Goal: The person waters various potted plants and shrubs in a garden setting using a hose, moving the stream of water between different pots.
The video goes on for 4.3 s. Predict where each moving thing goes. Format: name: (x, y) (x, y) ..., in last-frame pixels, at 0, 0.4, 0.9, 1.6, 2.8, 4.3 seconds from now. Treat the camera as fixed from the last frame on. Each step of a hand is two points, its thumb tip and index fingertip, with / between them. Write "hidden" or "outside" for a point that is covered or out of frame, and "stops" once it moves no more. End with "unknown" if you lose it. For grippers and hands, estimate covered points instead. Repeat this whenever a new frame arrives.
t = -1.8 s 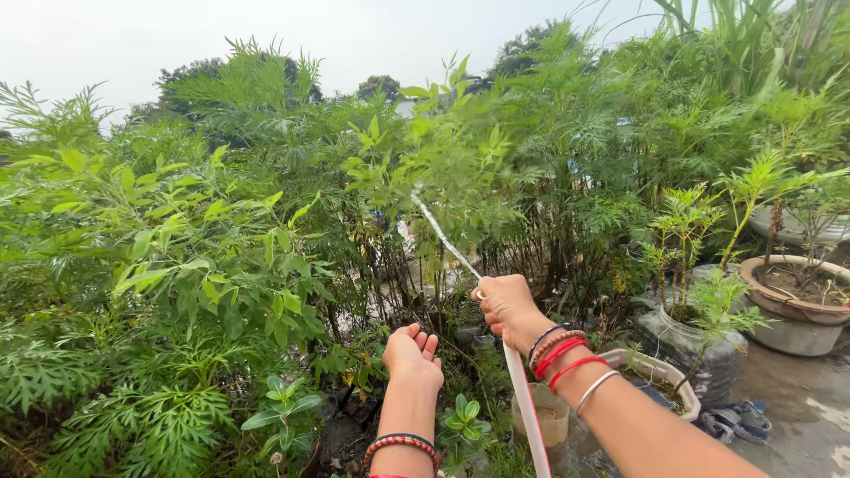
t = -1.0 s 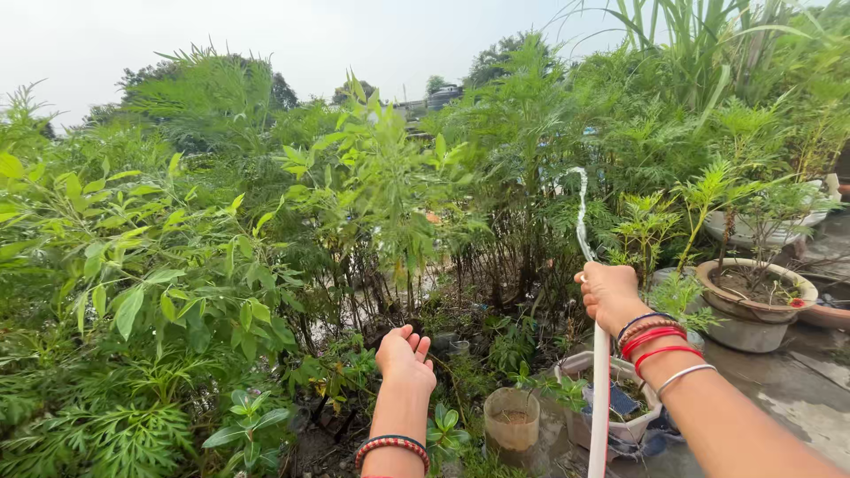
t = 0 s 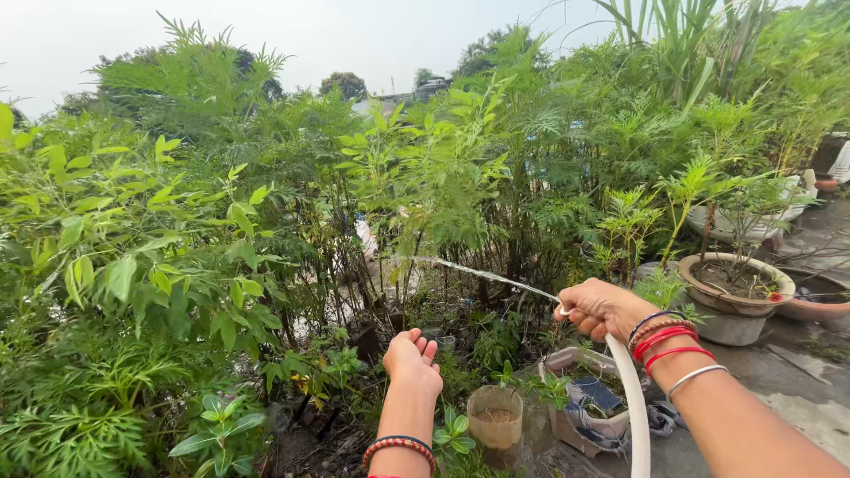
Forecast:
white garden hose with red stripe: (635, 396) (631, 390) (629, 393) (599, 383) (593, 461) (551, 458)
left hand: (408, 331)/(418, 328) (409, 330)/(419, 327) (409, 329)/(418, 325) (406, 328)/(417, 325) (416, 319)/(426, 316) (435, 340)/(445, 336)
right hand: (564, 304)/(562, 313) (575, 293)/(572, 301) (580, 293)/(577, 303) (570, 279)/(566, 285) (514, 310)/(511, 317) (497, 317)/(495, 328)

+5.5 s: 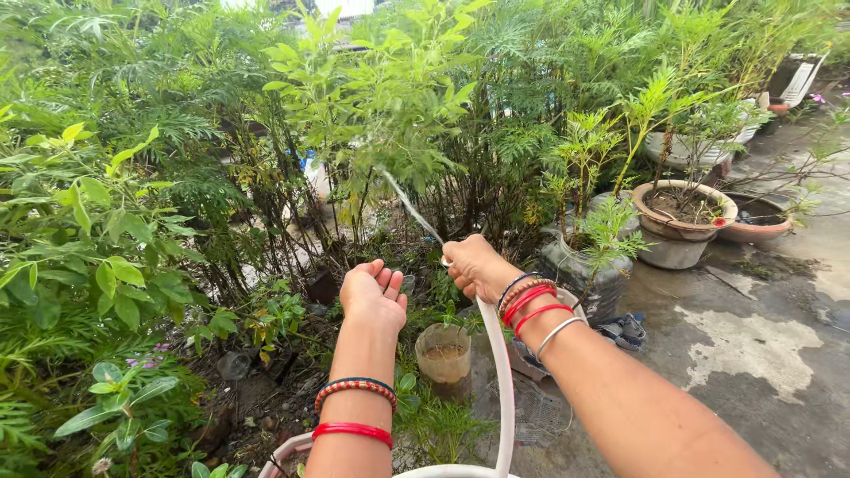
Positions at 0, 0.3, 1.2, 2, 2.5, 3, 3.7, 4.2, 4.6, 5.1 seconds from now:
white garden hose with red stripe: (503, 369) (516, 362) (527, 361) (517, 360) (506, 356) (497, 365) (499, 367) (478, 367) (476, 366) (466, 365)
left hand: (370, 264)/(380, 259) (362, 266)/(373, 259) (368, 262)/(379, 258) (374, 264)/(386, 258) (420, 251)/(428, 250) (443, 245)/(457, 250) (454, 246)/(452, 247) (427, 253)/(429, 261) (424, 250)/(427, 252) (407, 247)/(414, 255)
right hand: (445, 255)/(453, 263) (453, 256)/(461, 262) (467, 260)/(479, 263) (453, 261)/(467, 264) (473, 244)/(475, 249) (446, 241)/(452, 259) (477, 236)/(476, 238) (487, 221)/(501, 232) (482, 230)/(486, 236) (468, 248)/(474, 253)

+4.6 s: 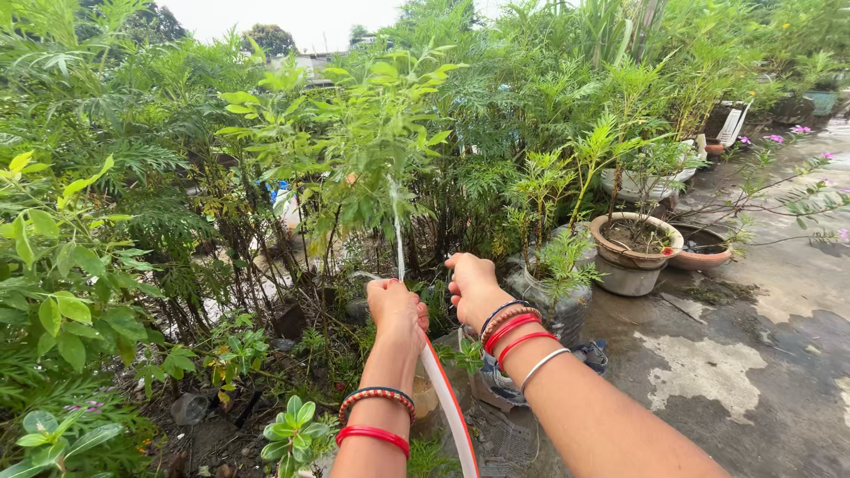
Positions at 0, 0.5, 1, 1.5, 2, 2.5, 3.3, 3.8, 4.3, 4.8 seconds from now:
white garden hose with red stripe: (446, 398) (435, 398) (435, 400) (438, 397) (437, 388) (463, 382) (476, 384) (494, 386) (479, 378) (474, 373)
left hand: (393, 282)/(396, 284) (376, 279)/(383, 287) (377, 287)/(380, 294) (386, 283)/(397, 292) (360, 265)/(409, 291) (367, 260)/(366, 283) (365, 281)/(371, 285) (363, 284)/(370, 288) (370, 281)/(378, 282) (377, 284)/(385, 284)
right hand: (450, 261)/(454, 267) (437, 279)/(443, 284) (442, 281)/(447, 285) (437, 282)/(441, 287) (398, 294)/(403, 306) (418, 279)/(417, 291) (476, 261)/(474, 269) (434, 283)/(439, 294) (485, 253)/(482, 260) (485, 249)/(482, 256)

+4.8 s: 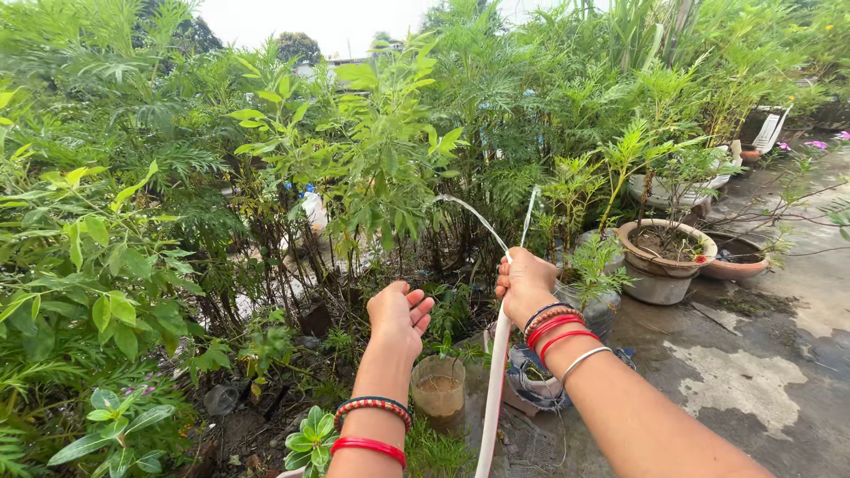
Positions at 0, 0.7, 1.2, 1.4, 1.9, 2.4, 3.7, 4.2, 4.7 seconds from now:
left hand: (401, 284)/(409, 284) (400, 288)/(407, 289) (402, 290)/(410, 291) (402, 291)/(410, 291) (403, 290)/(411, 291) (401, 290)/(409, 290) (397, 288)/(406, 290) (391, 287)/(399, 289) (385, 287)/(392, 289)
right hand: (510, 251)/(507, 259) (484, 254)/(484, 264) (467, 268)/(468, 281) (461, 269)/(461, 281) (466, 271)/(468, 282) (492, 265)/(491, 272) (439, 282)/(446, 295) (449, 274)/(454, 284) (451, 268)/(454, 280)

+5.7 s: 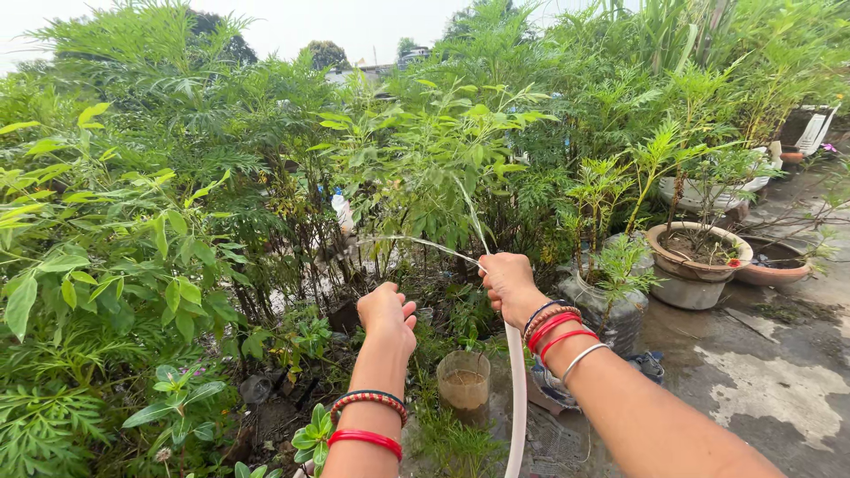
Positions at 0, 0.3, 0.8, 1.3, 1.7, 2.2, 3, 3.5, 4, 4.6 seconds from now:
white garden hose with red stripe: (518, 378) (510, 382) (509, 379) (498, 373) (498, 374) (505, 373) (518, 371) (512, 369) (518, 370) (518, 374)
right hand: (481, 263)/(483, 273) (453, 273)/(459, 286) (480, 258)/(481, 269) (481, 249)/(482, 261) (493, 246)/(492, 257) (513, 244)/(511, 253) (545, 238)/(539, 247) (493, 243)/(494, 255) (524, 240)/(521, 251) (521, 248)/(519, 255)

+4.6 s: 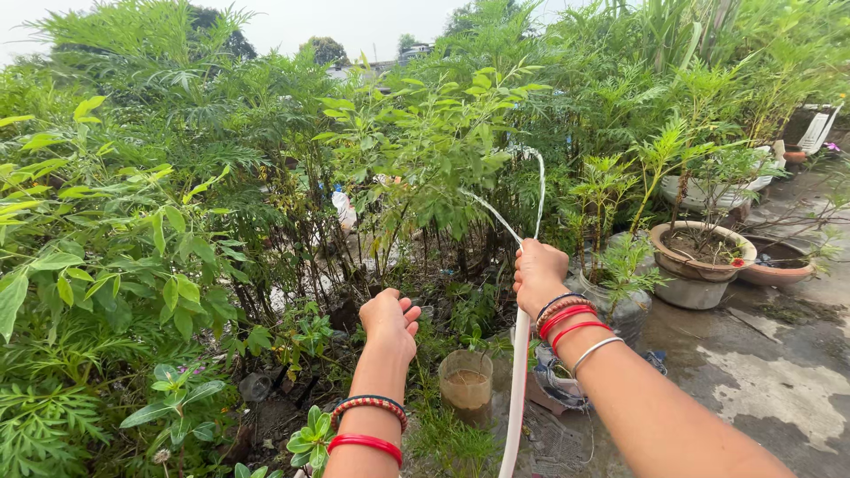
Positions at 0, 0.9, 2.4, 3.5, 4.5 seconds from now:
right hand: (522, 246)/(520, 253) (500, 246)/(500, 257) (513, 243)/(513, 253) (494, 251)/(496, 260) (480, 258)/(484, 271)

